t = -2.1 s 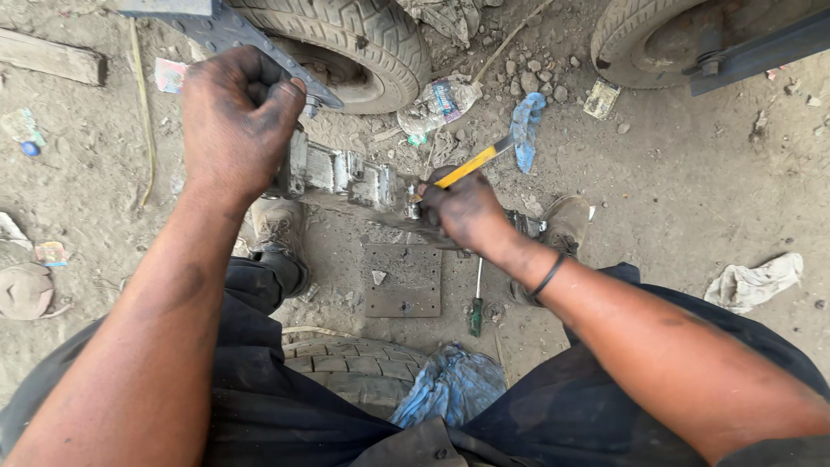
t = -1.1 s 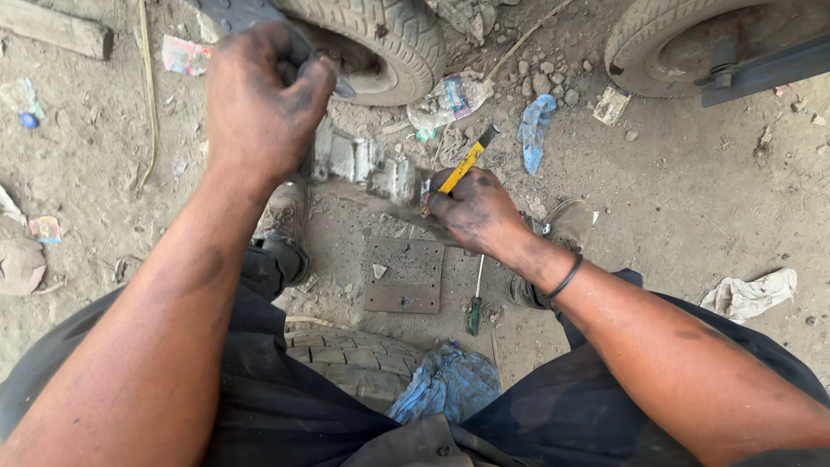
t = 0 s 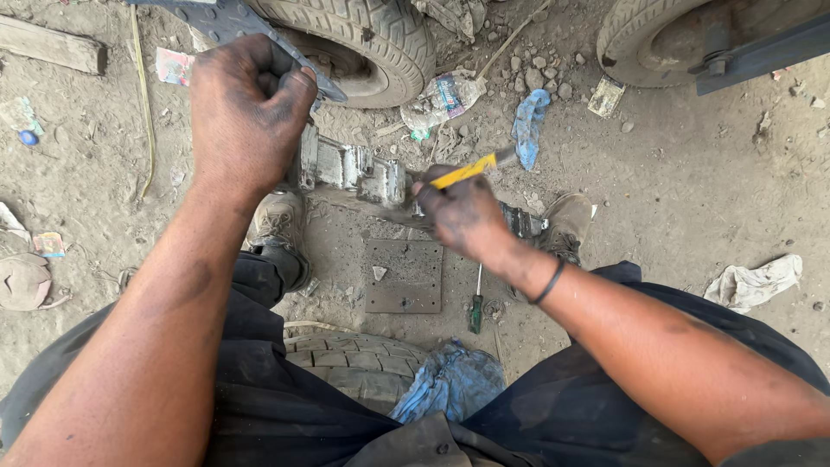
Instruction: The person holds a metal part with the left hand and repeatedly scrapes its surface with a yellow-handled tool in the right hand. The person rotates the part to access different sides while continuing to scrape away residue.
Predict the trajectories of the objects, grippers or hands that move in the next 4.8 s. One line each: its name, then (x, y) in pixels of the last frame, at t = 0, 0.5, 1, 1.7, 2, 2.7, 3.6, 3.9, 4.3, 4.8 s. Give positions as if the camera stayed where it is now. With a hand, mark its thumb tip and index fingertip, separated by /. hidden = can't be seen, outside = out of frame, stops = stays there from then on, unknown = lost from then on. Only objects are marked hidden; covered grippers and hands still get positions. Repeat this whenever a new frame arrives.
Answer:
yellow scraper blade: (467, 170) (477, 161) (473, 158) (474, 175) (470, 174) (458, 172) (469, 157) (487, 143) (481, 155) (478, 153)
right hand: (419, 189)/(415, 206) (419, 172)/(427, 191) (415, 172)/(415, 188) (401, 184)/(406, 196) (412, 189)/(412, 205) (408, 199)/(405, 195) (424, 176)/(427, 172) (426, 171)/(429, 174) (427, 194)/(422, 194) (434, 166)/(432, 165)

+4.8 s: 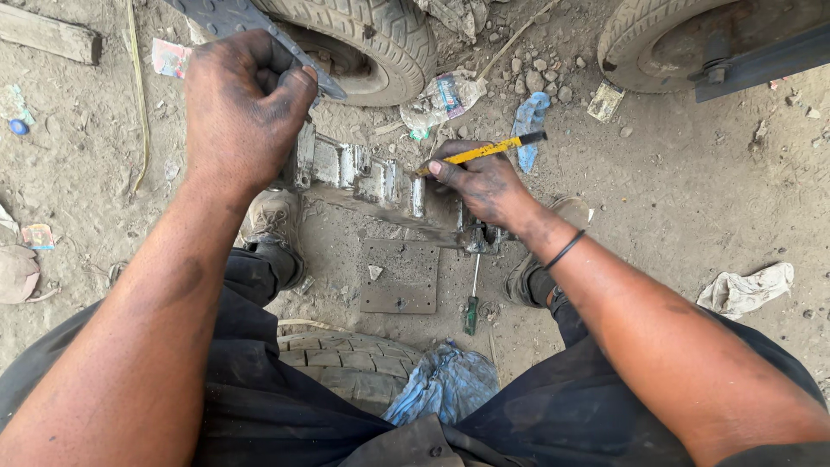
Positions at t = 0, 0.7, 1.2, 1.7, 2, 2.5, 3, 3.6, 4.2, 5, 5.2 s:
yellow scraper blade: (482, 152) (492, 159) (493, 150) (491, 141) (472, 158) (505, 132) (493, 170) (485, 166) (484, 177) (488, 163) (480, 166)
left hand: (302, 71)/(298, 86) (297, 67)/(295, 81) (301, 70)/(296, 83) (299, 66)/(297, 84) (305, 68)/(298, 87) (309, 73)/(300, 89) (288, 65)/(288, 81) (275, 64)/(283, 82) (268, 68)/(277, 82) (266, 70)/(270, 87) (265, 63)/(268, 89)
right hand: (438, 164)/(436, 163) (437, 183)/(431, 179) (444, 164)/(445, 172) (448, 163)/(444, 174) (430, 173)/(432, 178) (450, 153)/(453, 164) (451, 183)/(452, 195) (445, 185)/(446, 190) (441, 177)/(444, 190) (447, 176)/(455, 189) (434, 179)/(436, 188)

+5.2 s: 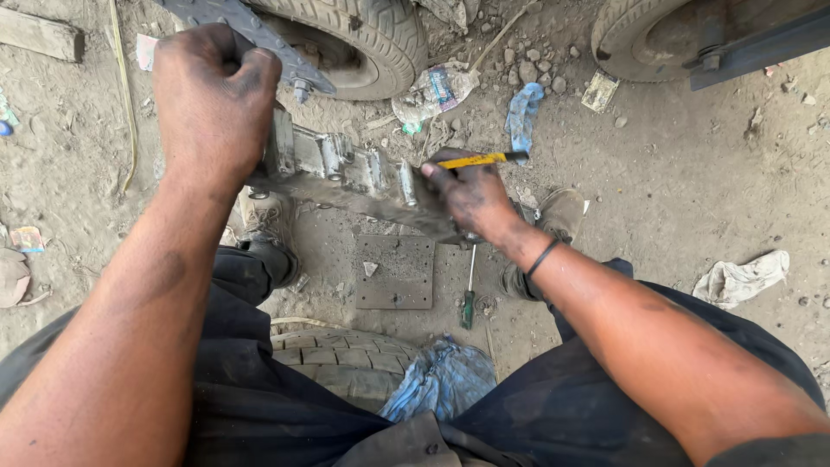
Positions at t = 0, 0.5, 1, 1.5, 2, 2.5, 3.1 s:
yellow scraper blade: (473, 161) (472, 182) (454, 167) (475, 146) (467, 158) (470, 163) (484, 152)
left hand: (249, 61)/(254, 88) (259, 61)/(261, 74) (254, 61)/(258, 75) (246, 61)/(253, 75) (240, 64)/(248, 81) (233, 61)/(245, 81) (232, 61)/(244, 83)
right hand: (428, 175)/(429, 184) (416, 192)/(418, 187) (418, 188)/(423, 195) (430, 177)/(431, 173) (438, 175)/(447, 186) (438, 177)/(452, 188) (450, 166)/(451, 178)

